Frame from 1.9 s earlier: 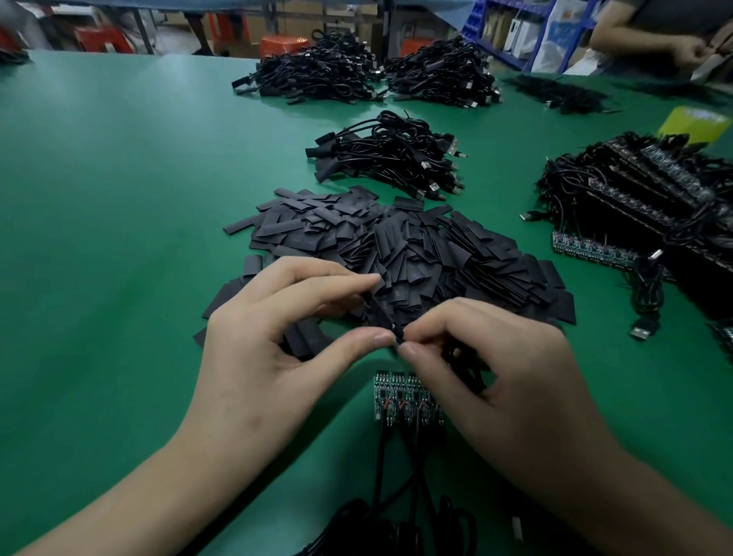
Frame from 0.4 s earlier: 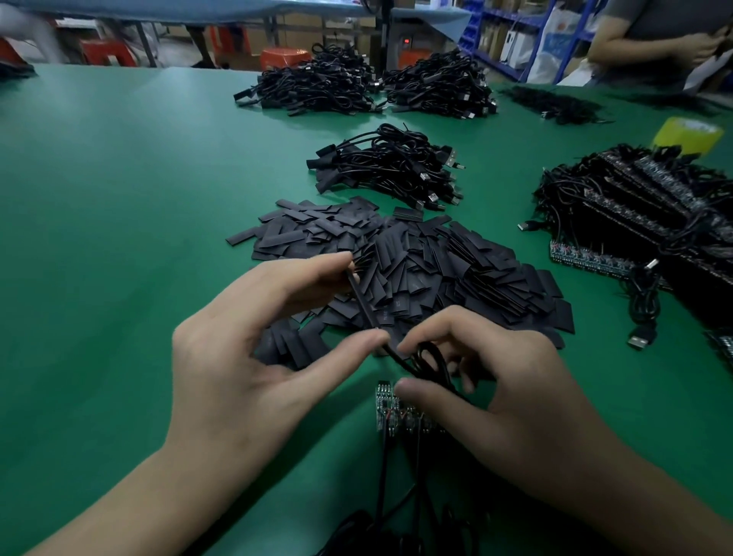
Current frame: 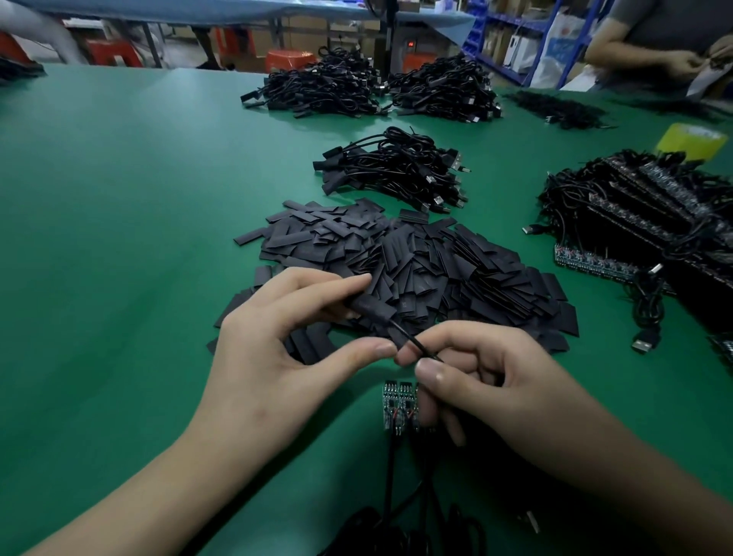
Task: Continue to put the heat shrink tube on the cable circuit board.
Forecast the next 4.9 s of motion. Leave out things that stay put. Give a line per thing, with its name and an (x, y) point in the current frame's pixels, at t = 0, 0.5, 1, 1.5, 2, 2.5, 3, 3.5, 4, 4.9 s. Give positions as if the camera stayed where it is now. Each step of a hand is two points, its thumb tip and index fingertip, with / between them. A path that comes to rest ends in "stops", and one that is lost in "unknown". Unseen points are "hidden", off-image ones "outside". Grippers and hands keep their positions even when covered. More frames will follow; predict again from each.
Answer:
black USB cable with circuit board: (421, 349) (511, 160) (389, 146) hidden hidden hidden hidden hidden hidden hidden
black heat shrink tube: (372, 307) (437, 169) hidden hidden hidden hidden hidden hidden hidden hidden
black USB cable with circuit board: (392, 449) (392, 449) (384, 447) (378, 424) (379, 433) (375, 425) (482, 336) (430, 338) (406, 337) (428, 321)
black heat shrink tube: hidden hidden hidden hidden hidden hidden hidden hidden (362, 334) (386, 344)
circuit board strip with black cables: (410, 415) (410, 415) (411, 398) (411, 368) (414, 378) (432, 361) (432, 408) stops
left hand: (387, 342)/(371, 275) (436, 400)/(404, 367) (428, 416)/(400, 375) (410, 386)/(398, 355) (397, 373)/(396, 373) (391, 365)/(381, 350) (338, 304)/(345, 265) (351, 335)/(359, 319) (375, 325)/(386, 312) (391, 352)/(385, 328)
right hand: (415, 361)/(403, 365) (489, 164)/(474, 153) (364, 108)/(361, 84) (398, 367)/(394, 377) (401, 368)/(391, 372) (407, 356)/(403, 344) (473, 331)/(447, 365) (421, 353)/(430, 372) (410, 331)/(397, 362) (441, 320)/(418, 359)

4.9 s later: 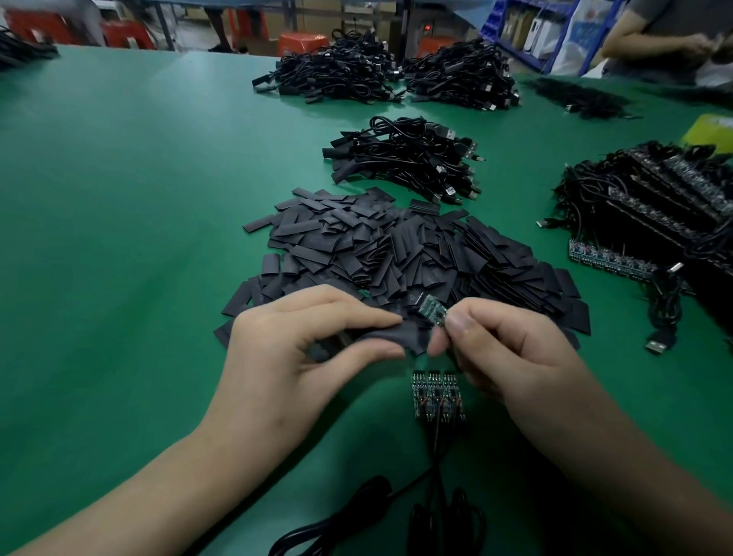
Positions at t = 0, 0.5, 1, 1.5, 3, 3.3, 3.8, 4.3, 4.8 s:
black USB cable with circuit board: (436, 314) (427, 342) (427, 348) (428, 373) (484, 358) (483, 362) (467, 367) (469, 367) (449, 377)
black heat shrink tube: (393, 336) (384, 333) (386, 345) (394, 368) (387, 339) (391, 320) (394, 318) (402, 325) (409, 334)
left hand: (398, 345)/(392, 320) (393, 343)/(389, 322) (397, 355)/(391, 330) (408, 375)/(412, 347) (401, 352)/(408, 327) (385, 327)/(385, 281) (411, 353)/(389, 271) (413, 355)/(392, 285) (418, 365)/(403, 294)
right hand: (450, 314)/(425, 352) (437, 339)/(445, 386) (428, 341)/(440, 393) (417, 366)/(426, 409) (428, 353)/(432, 343) (427, 348)/(427, 354) (427, 351)/(414, 354) (426, 351)/(417, 349) (434, 349)/(427, 344)

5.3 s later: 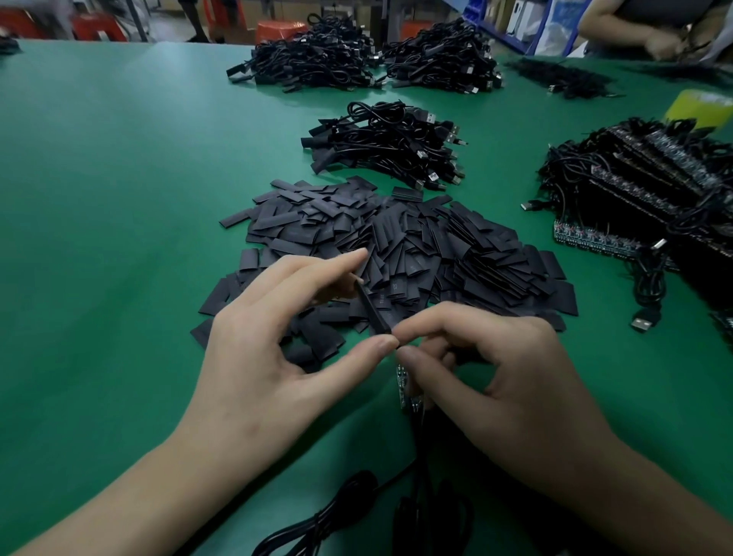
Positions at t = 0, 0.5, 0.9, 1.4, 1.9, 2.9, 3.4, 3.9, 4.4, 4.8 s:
black USB cable with circuit board: (441, 358) (397, 353) (430, 334) (388, 50) hidden hidden hidden hidden hidden hidden
black heat shrink tube: (372, 308) (356, 300) (333, 281) (334, 51) hidden hidden hidden hidden hidden hidden
black USB cable with circuit board: hidden hidden hidden hidden (387, 401) (390, 415) (382, 410) (399, 434) (371, 450) (384, 443)
circuit board strip with black cables: (410, 395) (410, 395) (410, 395) (409, 394) (394, 353) (419, 335) (432, 374) stops
left hand: (388, 338)/(367, 253) (376, 327)/(355, 253) (355, 303)/(324, 232) (447, 421)/(419, 349) (408, 373)/(393, 336) (391, 352)/(390, 344) (390, 329)/(372, 322) (396, 349)/(386, 342) (397, 383)/(377, 357) (398, 353)/(397, 348)
right hand: (400, 352)/(393, 344) (391, 361)/(386, 332) (406, 341)/(403, 348) (389, 54)/(396, 45) (393, 243)/(396, 259) (407, 334)/(426, 365) (370, 443)/(402, 410) unknown

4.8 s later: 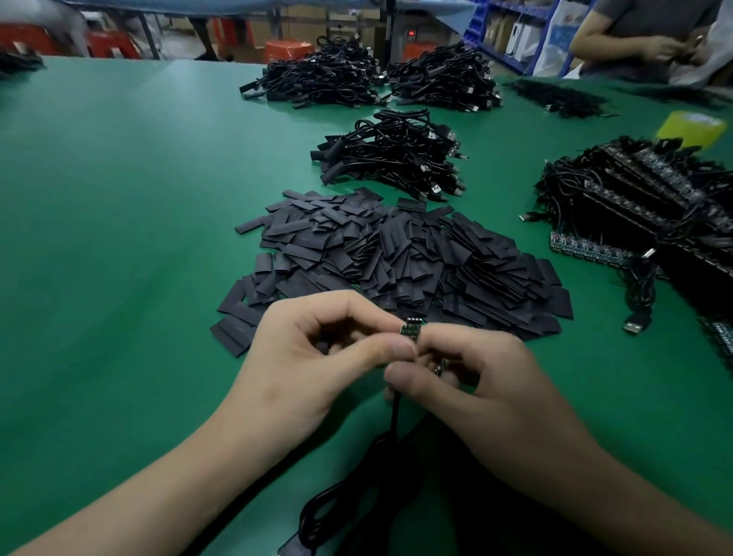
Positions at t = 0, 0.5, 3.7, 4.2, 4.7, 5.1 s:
black USB cable with circuit board: (394, 424) (623, 381) (432, 325) (432, 325) (468, 344) (468, 337)
left hand: (408, 343)/(406, 339) (415, 348)/(398, 332) (400, 328)/(399, 308) unknown
right hand: (385, 374)/(387, 387) (509, 283)/(519, 328) (435, 310)/(447, 352) (434, 317)/(445, 356) (421, 334)/(418, 336) (432, 339)/(442, 330)

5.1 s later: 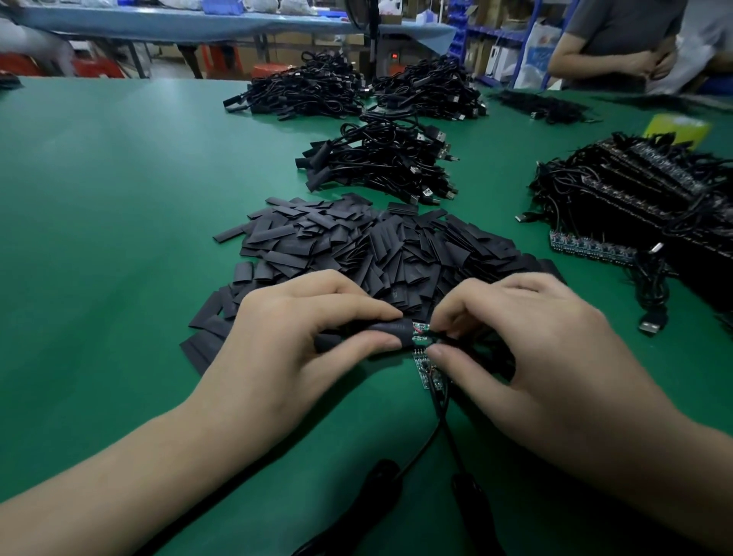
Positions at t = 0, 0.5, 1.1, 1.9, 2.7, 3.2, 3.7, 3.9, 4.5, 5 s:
black USB cable with circuit board: (475, 344) (478, 326) (487, 336) (497, 345) (493, 354) (490, 369) (477, 375) (458, 356) (394, 88) (341, 184)
black heat shrink tube: (384, 332) (369, 306) (374, 315) (378, 318) (401, 288) (393, 289) (385, 284) (354, 261) (332, 69) (265, 184)
left hand: (395, 334)/(395, 314) (376, 313)/(382, 291) (385, 318)/(393, 298) (389, 326)/(399, 308) (422, 319)/(394, 235) (377, 345)/(365, 273) (405, 287)/(379, 220) (385, 295)/(347, 214) (472, 412)/(447, 327) (467, 427)/(431, 333)
right hand: (434, 348)/(445, 337) (428, 315)/(421, 310) (436, 316)/(432, 320) (445, 320)/(439, 323) unknown

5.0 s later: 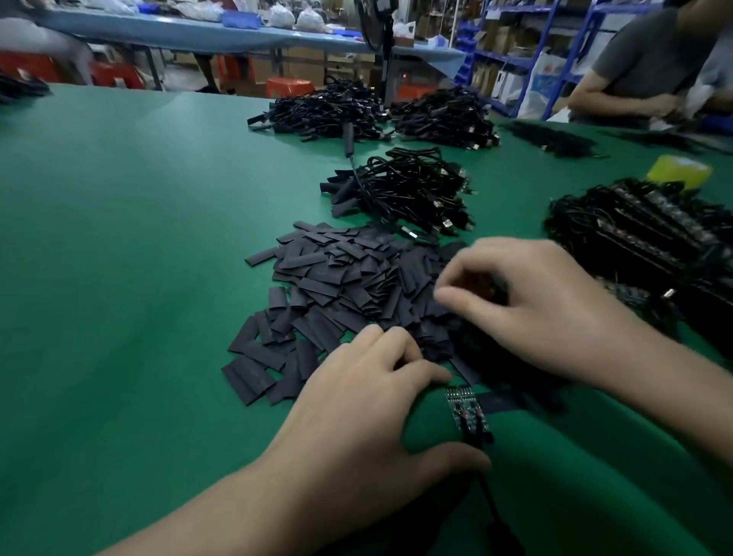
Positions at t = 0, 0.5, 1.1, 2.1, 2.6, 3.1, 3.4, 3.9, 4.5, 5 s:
black USB cable with circuit board: hidden hidden (446, 465) (485, 367) (592, 300) (624, 396) (471, 365) (471, 351) (455, 373) (459, 401)
black heat shrink tube: hidden hidden hidden hidden hidden hidden (421, 357) (415, 358) (417, 365) (422, 374)
circuit board strip with black cables: (468, 414) (487, 422) (464, 394) (496, 444) (494, 482) stops
left hand: (508, 471)/(464, 372) (507, 501)/(474, 398) (460, 396)/(447, 399) (524, 487)/(490, 447) (364, 329)/(379, 308) (378, 318)/(379, 317) (426, 353)/(425, 342) (420, 366)/(422, 337) (427, 374)/(430, 348) unknown
right hand: (433, 293)/(434, 302) (465, 418)/(496, 412) (462, 386)/(457, 391) (494, 346)/(481, 353) (685, 205)/(676, 215) (492, 308)/(477, 303) (465, 371)/(438, 396) (473, 355)/(442, 371) (462, 375)/(461, 401) (457, 394)/(467, 424)

